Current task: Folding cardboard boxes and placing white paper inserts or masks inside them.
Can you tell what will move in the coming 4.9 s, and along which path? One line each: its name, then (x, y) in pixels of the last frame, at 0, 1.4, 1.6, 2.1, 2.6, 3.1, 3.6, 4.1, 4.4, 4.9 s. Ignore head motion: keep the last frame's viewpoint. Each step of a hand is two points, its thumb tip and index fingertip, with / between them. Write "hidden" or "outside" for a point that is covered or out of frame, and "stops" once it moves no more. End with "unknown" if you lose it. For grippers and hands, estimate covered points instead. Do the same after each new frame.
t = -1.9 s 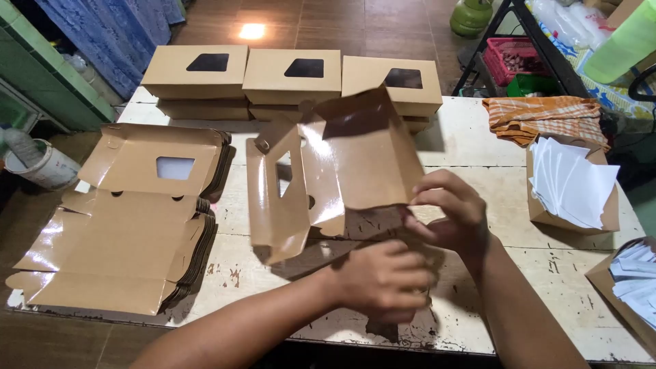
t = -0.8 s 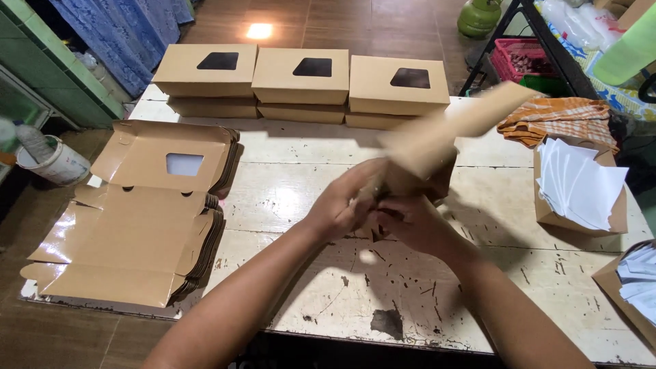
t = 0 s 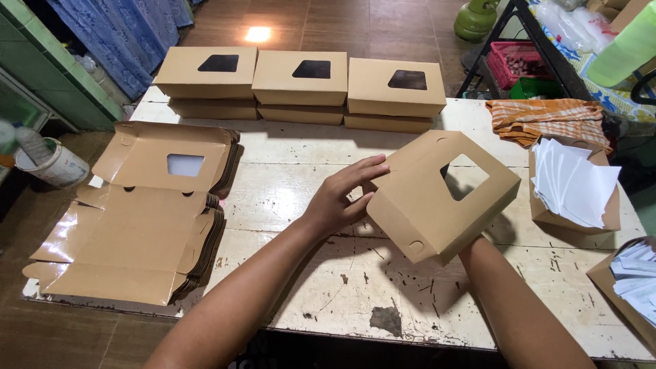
brown cardboard box with window lid: (443, 195) (435, 157) (438, 157) (453, 186) (459, 203) (436, 177) (365, 141) (375, 153) (375, 149) (370, 160)
left hand: (377, 193)/(387, 165) (360, 175)/(369, 186) (361, 173)/(370, 192) (375, 180)/(375, 191) (374, 180)/(380, 178) (370, 184)/(385, 166) (288, 147)/(305, 160) (314, 151)/(318, 153) (318, 145)/(310, 136) (347, 161)/(282, 127)
right hand: (410, 218)/(407, 216) (379, 208)/(380, 189) (379, 209)/(379, 189) (374, 204)/(379, 194) (382, 200)/(393, 193) (371, 202)/(379, 197) (468, 147)/(453, 145) (430, 161)/(420, 156) (444, 164)/(436, 157) (430, 159)/(422, 150)

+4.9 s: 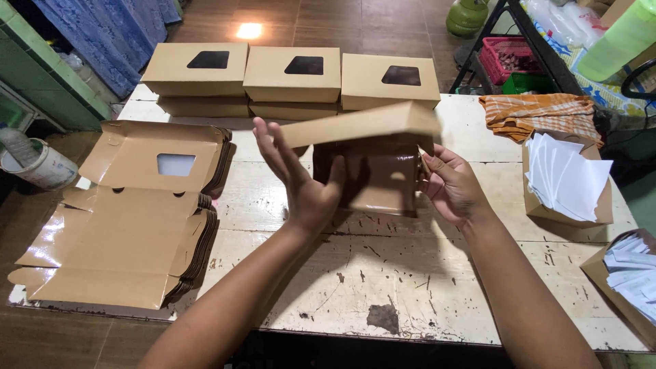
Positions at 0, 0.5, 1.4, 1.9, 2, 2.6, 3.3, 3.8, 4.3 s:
brown cardboard box with window lid: (364, 154) (337, 164) (331, 150) (332, 154) (333, 154) (332, 157) (332, 168) (357, 160) (374, 147)
left hand: (341, 155)/(274, 121) (358, 172)/(304, 129) (386, 176)/(361, 161) (382, 192)/(371, 189) (382, 186)/(365, 193) (381, 190)/(368, 185) (379, 199)/(364, 190) (391, 217)/(380, 204) (383, 215)/(381, 211)
right hand: (424, 152)/(416, 143) (394, 177)/(385, 165) (392, 190)/(389, 162) (387, 192)/(390, 162) (388, 193)/(389, 165) (391, 187)/(389, 162) (386, 189)/(387, 169) (397, 174)/(398, 163) (431, 156)/(430, 148)

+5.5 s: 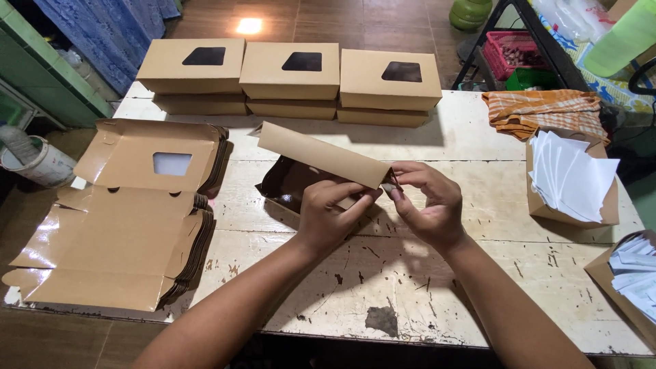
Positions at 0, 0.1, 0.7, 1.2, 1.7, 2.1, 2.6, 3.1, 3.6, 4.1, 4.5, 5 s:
brown cardboard box with window lid: (320, 172) (319, 173) (320, 171) (320, 169) (319, 173) (320, 176) (390, 173) (395, 178) (411, 181) (422, 174) stops
left hand: (374, 193)/(369, 190) (373, 193)/(370, 189) (373, 198)/(375, 194) (369, 188)/(373, 190) (368, 189)/(371, 188) (372, 199)/(375, 198) (342, 180)/(337, 152) (341, 162)/(337, 158) (359, 181)/(357, 177) (369, 190)/(361, 186) stops
right hand: (393, 189)/(396, 183) (390, 188)/(395, 183) (387, 189)/(392, 183) (386, 185)/(388, 182) (377, 198)/(388, 191) (374, 201)/(387, 194) (456, 153)/(474, 155) (472, 147)/(482, 139) (381, 204)/(392, 198) (386, 188)/(392, 190) (379, 189)/(381, 194) (381, 192)/(381, 196)

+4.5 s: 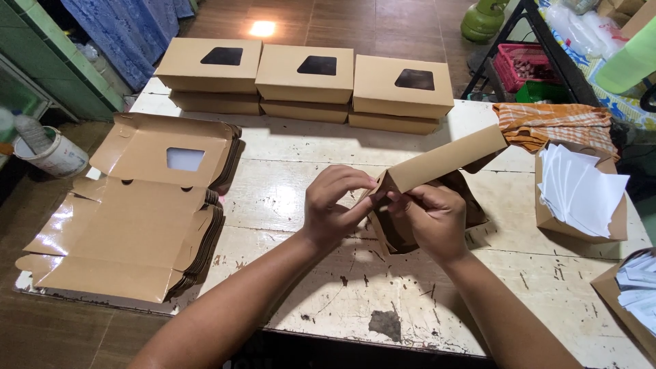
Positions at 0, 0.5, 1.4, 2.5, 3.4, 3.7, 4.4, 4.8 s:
brown cardboard box with window lid: (433, 182) (435, 184) (440, 185) (406, 168) (400, 184) (397, 183) (386, 194) (374, 192)
left hand: (379, 193)/(375, 187) (380, 191)/(375, 188) (387, 195)/(390, 185) (366, 174)/(365, 159) (365, 181)/(364, 173) (353, 174)/(361, 158) (346, 186)/(353, 179) (343, 184)/(344, 187)
right hand: (389, 193)/(391, 198) (391, 196)/(390, 200) (391, 190)/(392, 201) (450, 167)/(444, 160) (407, 184)/(406, 182) (414, 187)/(418, 176) (634, 115)/(638, 102) (572, 181)/(580, 192)

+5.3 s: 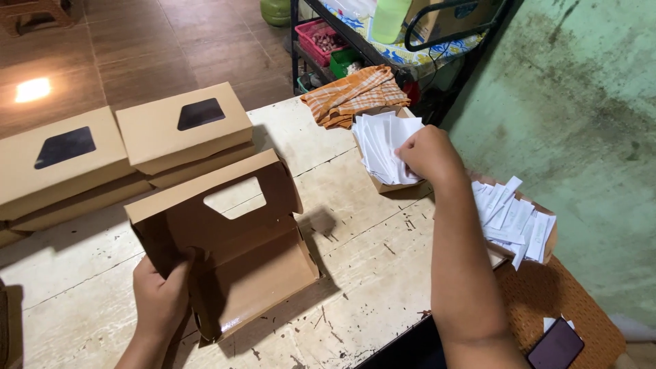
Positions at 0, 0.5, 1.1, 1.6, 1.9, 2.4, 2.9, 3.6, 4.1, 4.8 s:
brown cardboard box with window lid: (226, 244) (239, 240) (247, 231) (248, 232) (251, 231) (237, 234) (215, 227) (215, 227) (247, 224) (236, 224)
white paper liner sheet: (398, 149) (394, 78) (240, 295) (231, 292) (238, 286) (254, 279) stops
small narrow white paper packet: hidden hidden hidden hidden hidden hidden hidden (485, 196) (291, 240) hidden
left hand: (190, 257)/(197, 251) (195, 256)/(191, 261) (194, 258)/(198, 247) (190, 257)/(198, 250) (193, 254)/(202, 250) (196, 252)/(190, 256) (177, 242)/(176, 237) (186, 245)/(189, 239) (193, 253)/(195, 236) (192, 254)/(188, 242)
right hand: (396, 151)/(410, 170) (404, 104)/(402, 106) (254, 299)/(274, 286) (242, 330)/(227, 315) (249, 324)/(239, 316) (386, 226)/(367, 221) (513, 220)/(476, 208) (503, 208)/(482, 198) (312, 235)/(316, 242) (251, 243)/(280, 243)

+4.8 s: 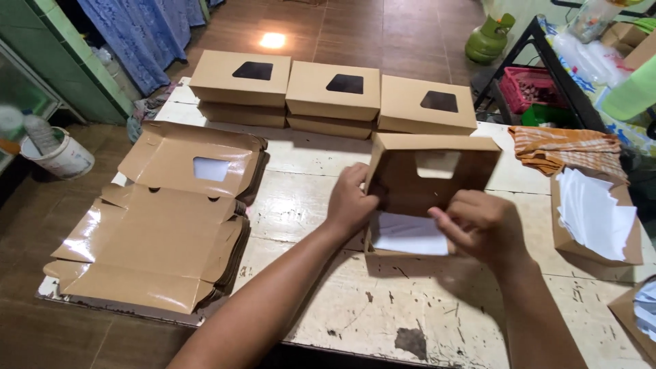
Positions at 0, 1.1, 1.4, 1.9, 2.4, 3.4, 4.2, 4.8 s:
brown cardboard box with window lid: (425, 195) (417, 188) (417, 191) (429, 185) (430, 193) (443, 197) (431, 206) (413, 208)
left hand: (375, 198)/(378, 188) (387, 215)/(384, 154) (389, 221)/(387, 155) (388, 199)/(379, 143) (384, 207)/(389, 157) (383, 215)/(399, 168) (394, 197)/(382, 167) (379, 196)/(385, 175)
right hand: (433, 215)/(454, 230) (454, 227)/(455, 179) (430, 231)/(441, 174) (436, 220)/(437, 175) (429, 228)/(429, 182) (394, 229)/(414, 183) (456, 184)/(477, 163) (431, 195)/(451, 182)

